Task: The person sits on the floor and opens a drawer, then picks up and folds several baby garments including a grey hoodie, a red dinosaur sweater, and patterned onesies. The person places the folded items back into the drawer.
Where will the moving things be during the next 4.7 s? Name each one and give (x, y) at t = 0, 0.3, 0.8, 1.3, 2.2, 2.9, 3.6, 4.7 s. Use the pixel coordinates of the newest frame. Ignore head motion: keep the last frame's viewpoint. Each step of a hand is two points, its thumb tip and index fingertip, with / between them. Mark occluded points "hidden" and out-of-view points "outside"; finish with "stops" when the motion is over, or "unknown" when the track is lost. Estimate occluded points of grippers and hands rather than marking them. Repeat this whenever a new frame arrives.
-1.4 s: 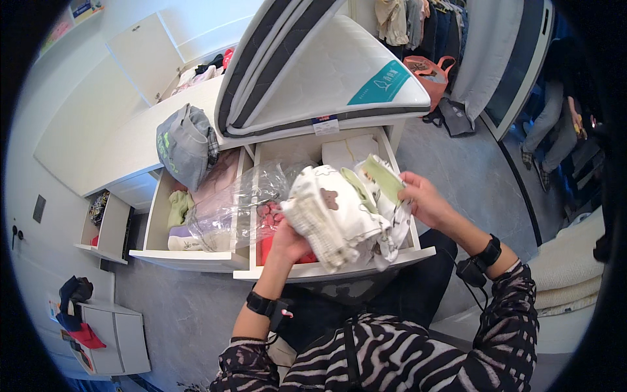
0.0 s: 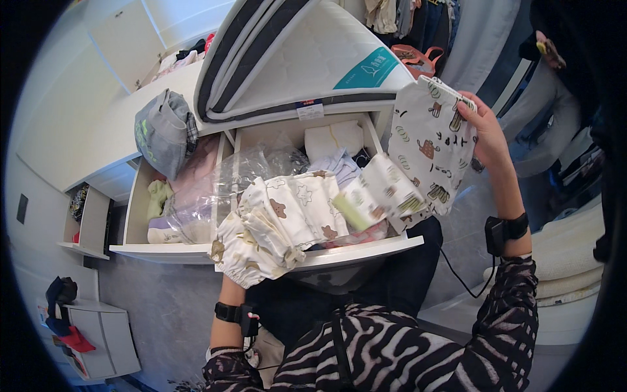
white patterned baby pants with green cuffs: (423, 155) (443, 118) (409, 185) (327, 229) (342, 204) (227, 183) (221, 357) (219, 354)
stack of white and cream baby clothes: (274, 225) (273, 226) (246, 233) (241, 249) (151, 378) (219, 345) hidden hidden
white drawer with red and lilac clothes: (315, 204) (315, 204) (315, 204) (315, 204) (315, 204) (315, 204) (315, 204) (307, 193)
left hand: (226, 246)/(246, 233) (225, 247)/(245, 234) (220, 246)/(240, 232) (249, 218)/(262, 204) (150, 370)/(140, 364) (237, 268)/(218, 234) (220, 373)/(201, 371) (275, 249)/(268, 248)
right hand: (458, 104)/(450, 94) (503, 50)/(499, 31) (402, 110)/(375, 114) (293, 248)/(282, 197) (285, 153)/(280, 162) (191, 146)/(170, 149) (302, 282)/(295, 279) (370, 244)/(368, 237)

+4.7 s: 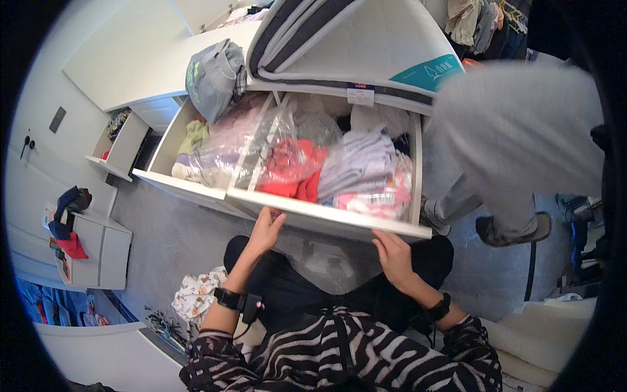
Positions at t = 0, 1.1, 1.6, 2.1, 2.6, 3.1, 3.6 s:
white drawer with red and lilac clothes: (335, 174) (466, 239) (466, 239) (466, 239) (352, 174) (341, 167) (340, 178)
right hand: (374, 245)/(375, 238) (465, 336)/(468, 322) (505, 311)/(505, 302) (520, 249)/(516, 250) (468, 222)/(468, 221) (390, 219)/(399, 210) (391, 245)/(402, 246)

